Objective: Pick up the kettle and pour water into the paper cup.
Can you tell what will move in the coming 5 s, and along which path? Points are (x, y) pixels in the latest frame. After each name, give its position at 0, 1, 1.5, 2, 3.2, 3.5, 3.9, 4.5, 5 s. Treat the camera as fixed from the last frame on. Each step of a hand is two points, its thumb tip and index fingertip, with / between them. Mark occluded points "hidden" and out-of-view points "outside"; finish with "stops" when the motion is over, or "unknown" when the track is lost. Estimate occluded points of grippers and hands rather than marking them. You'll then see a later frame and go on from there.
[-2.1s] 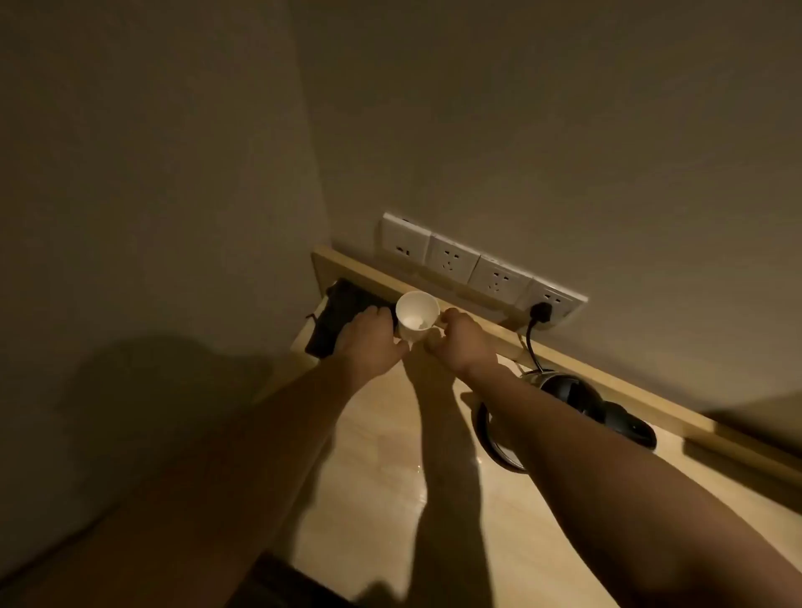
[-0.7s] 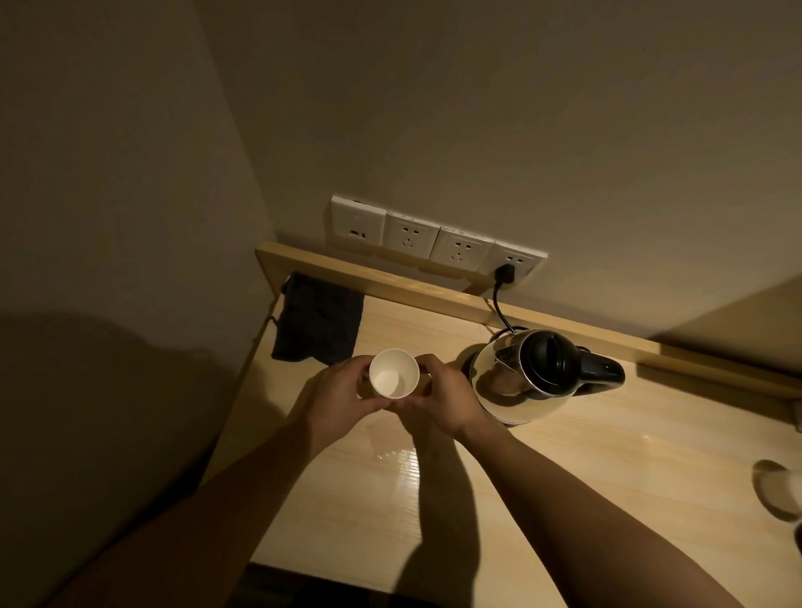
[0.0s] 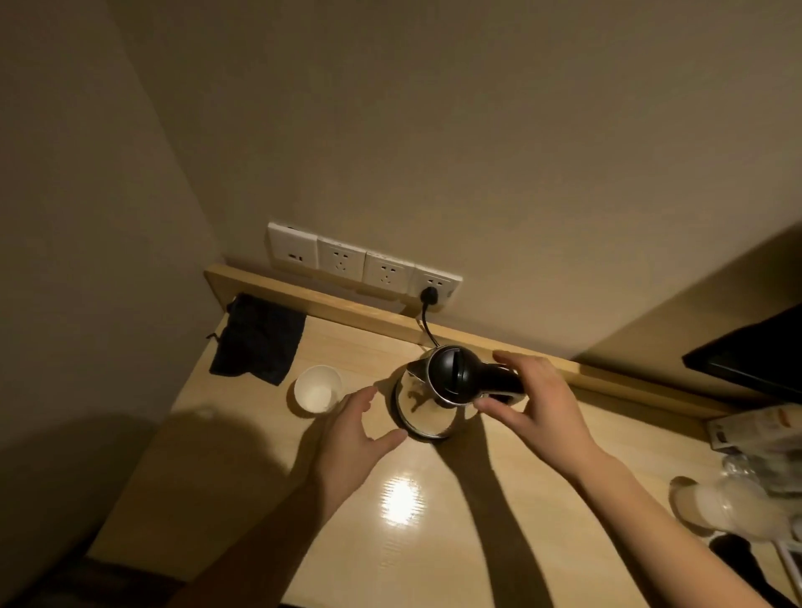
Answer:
steel electric kettle with black handle: (445, 387) (446, 385) (402, 382) (399, 390) (413, 397) (413, 397) (413, 397) (413, 396) (400, 388)
left hand: (405, 431)/(378, 382) (457, 415)/(430, 377) (410, 409)/(372, 367) (399, 416)/(383, 394) (395, 410)/(389, 399) (394, 410)/(390, 398) (390, 413)/(389, 397) (393, 410)/(387, 398) (405, 417)/(380, 388)
right hand: (476, 402)/(490, 358) (473, 389)/(469, 350) (421, 378)/(417, 339) (390, 376)/(392, 344) (377, 373)/(385, 351) (375, 372)/(385, 350) (372, 373)/(384, 351) (373, 373)/(383, 352) (401, 383)/(398, 352)

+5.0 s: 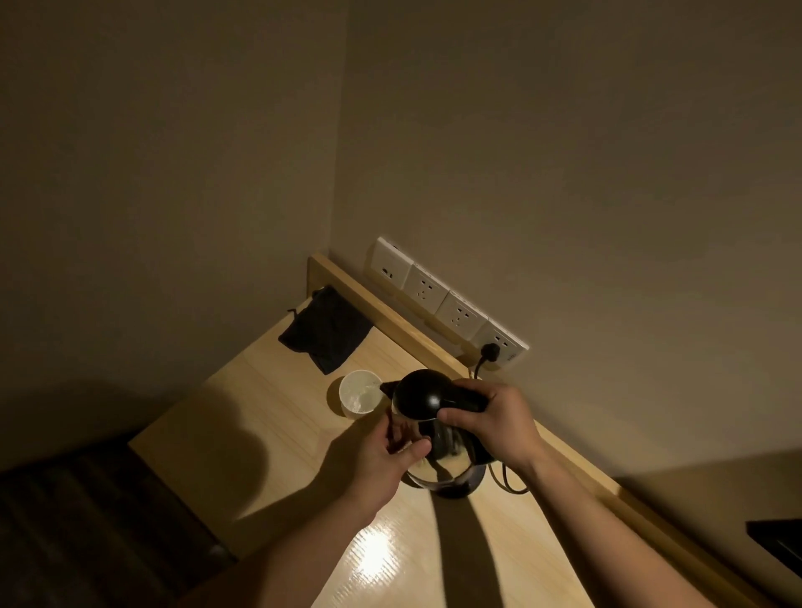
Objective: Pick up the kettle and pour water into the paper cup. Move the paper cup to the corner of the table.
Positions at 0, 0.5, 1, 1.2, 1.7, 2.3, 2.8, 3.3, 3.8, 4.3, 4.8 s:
white paper cup: (360, 392) (360, 392) (360, 392) (360, 392) (360, 392) (360, 392) (362, 392) (383, 354) (388, 337) stops
steel electric kettle with black handle: (434, 421) (475, 424) (479, 437) (476, 442) (477, 447) (487, 448) stops
left hand: (428, 449)/(416, 413) (474, 453)/(465, 412) (491, 470)/(470, 432) (488, 478)/(467, 441) (476, 485)/(461, 437) (335, 423)/(331, 369) (351, 410)/(359, 373) (371, 369)/(382, 336) (375, 350)/(388, 320) (349, 338)/(353, 318) (351, 338)/(352, 311)
right hand: (439, 413)/(446, 386) (504, 440)/(518, 410) (515, 459)/(525, 427) (516, 467)/(522, 431) (513, 466)/(532, 431) (362, 427)/(401, 386) (348, 407)/(377, 384) (372, 366)/(399, 348) (377, 351)/(404, 334) (351, 401)/(400, 385) (311, 476)/(388, 453)

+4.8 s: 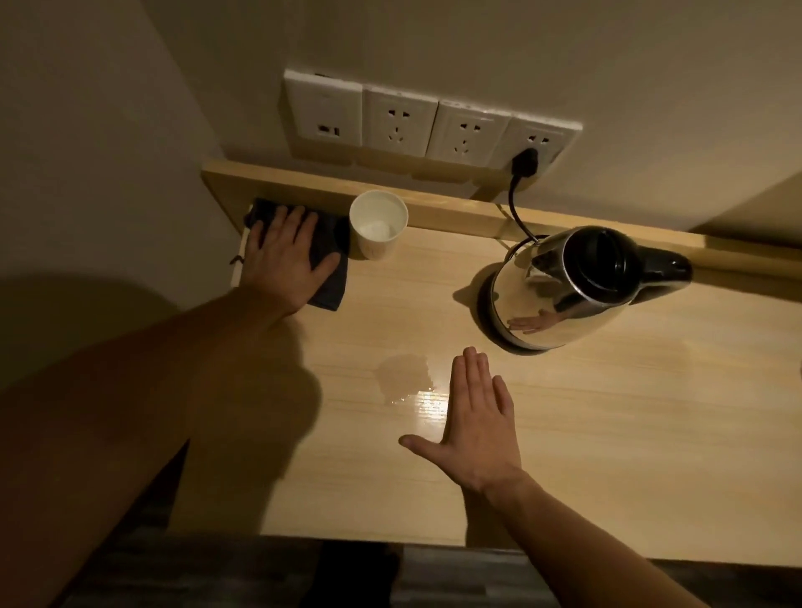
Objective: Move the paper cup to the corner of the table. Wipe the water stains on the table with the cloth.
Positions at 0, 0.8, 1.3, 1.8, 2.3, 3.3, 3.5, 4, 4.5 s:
dark gray cloth: (301, 253) (295, 263) (273, 362) (264, 451) (330, 452) (348, 365) (344, 397) (334, 479) (349, 503)
left hand: (334, 252)/(309, 218) (339, 274)/(328, 230) (314, 374)/(301, 323) (295, 460)/(287, 411) (332, 433)/(335, 388) (383, 372)/(377, 325) (377, 405)/(373, 355) (362, 489)/(360, 435) (351, 462)/(365, 466)

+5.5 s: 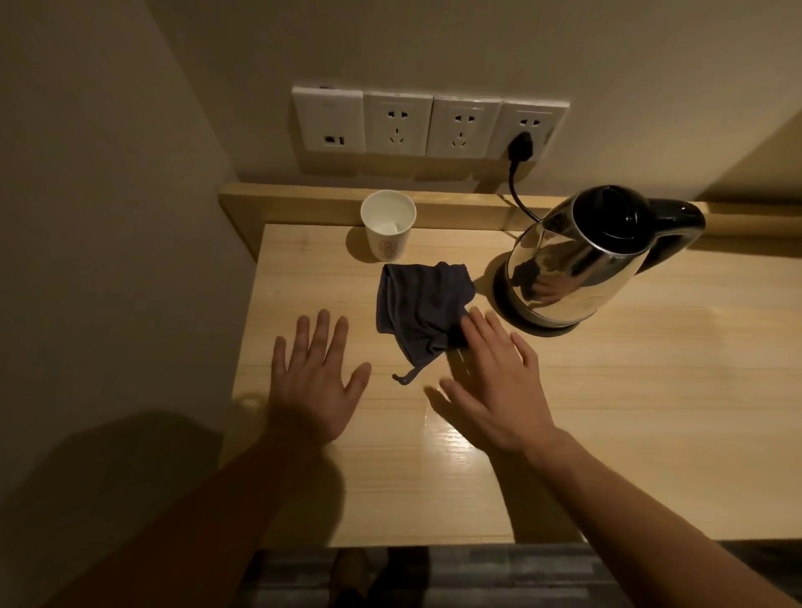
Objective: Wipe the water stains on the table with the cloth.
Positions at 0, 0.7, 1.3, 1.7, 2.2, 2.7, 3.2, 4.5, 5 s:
dark gray cloth: (424, 310) (423, 328) (420, 449) (420, 491) (491, 459) (445, 300) (467, 394) (524, 375) (534, 434)
left hand: (364, 358)/(338, 313) (363, 358)/(337, 312) (362, 362)/(336, 316) (362, 361)/(336, 316) (419, 403)/(393, 353) (419, 399)/(395, 348) (418, 397)/(394, 348) (465, 431)/(438, 381) (468, 429)/(440, 377)
right hand: (443, 373)/(465, 312) (393, 342)/(402, 286) (394, 476)/(398, 401) (407, 528)/(406, 465) (488, 436)/(469, 433) (422, 307)/(430, 268) (445, 414)/(448, 354) (502, 383)/(508, 337) (509, 454)/(512, 393)

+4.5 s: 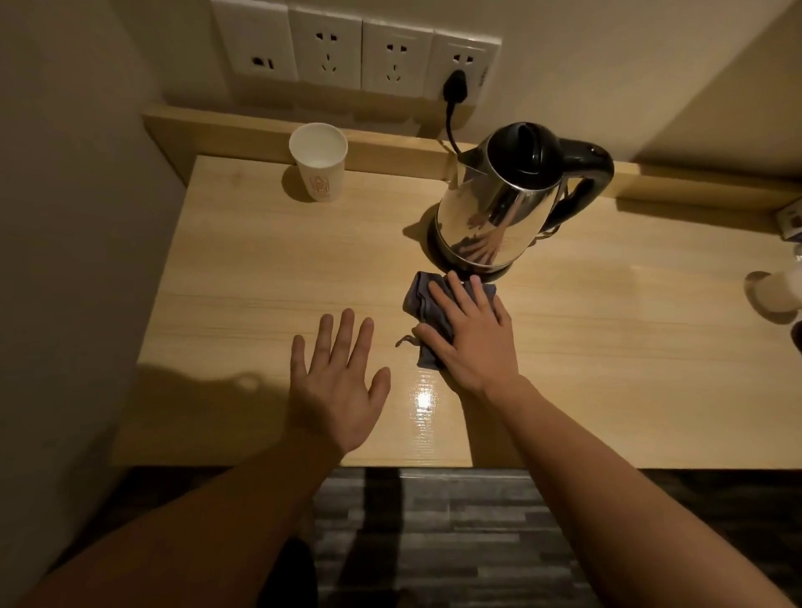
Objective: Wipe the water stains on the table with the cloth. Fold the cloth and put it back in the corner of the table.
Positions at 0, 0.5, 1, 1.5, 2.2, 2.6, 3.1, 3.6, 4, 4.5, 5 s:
dark gray cloth: (445, 316) (447, 369) (458, 472) (527, 295) (505, 370) (494, 432) (331, 413) (196, 312) (223, 239) (228, 180) (232, 167)
left hand: (383, 366)/(363, 320) (385, 364)/(363, 314) (386, 367)/(366, 318) (386, 365)/(364, 315) (385, 365)/(364, 316) (384, 368)/(363, 317) (286, 335)/(324, 355) (147, 273)/(161, 259) (168, 212)/(181, 202) (191, 175)/(199, 163) (203, 178)/(183, 142)
right hand: (422, 322)/(435, 281) (421, 387)/(432, 333) (452, 472)/(438, 442) (513, 289)/(525, 260) (489, 385)/(492, 339) (486, 442)/(482, 407) (351, 370)/(298, 368) (160, 313)/(196, 277) (261, 222)/(256, 211) (254, 172)/(261, 153) (231, 224)/(221, 175)

